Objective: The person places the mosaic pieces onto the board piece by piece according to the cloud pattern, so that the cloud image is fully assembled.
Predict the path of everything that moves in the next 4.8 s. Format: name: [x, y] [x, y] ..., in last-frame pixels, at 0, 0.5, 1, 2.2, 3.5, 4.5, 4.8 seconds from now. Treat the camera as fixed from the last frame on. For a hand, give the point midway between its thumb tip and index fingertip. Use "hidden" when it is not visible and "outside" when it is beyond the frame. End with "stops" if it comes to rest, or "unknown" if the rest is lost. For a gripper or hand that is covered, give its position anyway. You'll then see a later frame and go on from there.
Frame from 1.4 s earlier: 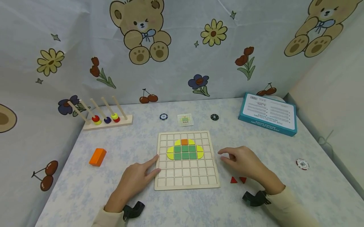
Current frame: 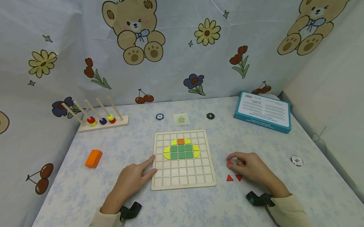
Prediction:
red triangle mosaic piece: [230, 163] [212, 171] [188, 160] [174, 165] stops
red triangle mosaic piece: [229, 178] [229, 178] [229, 178] [229, 178] [229, 178] [226, 177] [218, 173]
right hand: [230, 164] [213, 172] [188, 162] [174, 166] [232, 177] [228, 179] [220, 175]

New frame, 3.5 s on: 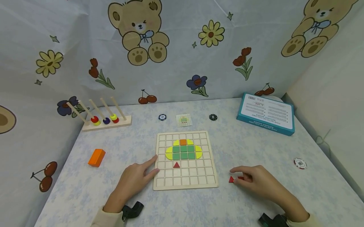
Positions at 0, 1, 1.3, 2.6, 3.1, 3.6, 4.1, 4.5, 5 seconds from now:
red triangle mosaic piece: [231, 180] [229, 179] [221, 175] [184, 164] stops
red triangle mosaic piece: [242, 179] [242, 179] [242, 179] [242, 179] [242, 179] [241, 179] [241, 179] [240, 178] [233, 177]
right hand: [234, 178] [231, 180] [223, 176] [185, 166] [187, 166] [213, 162] [243, 177] [240, 179] [233, 179]

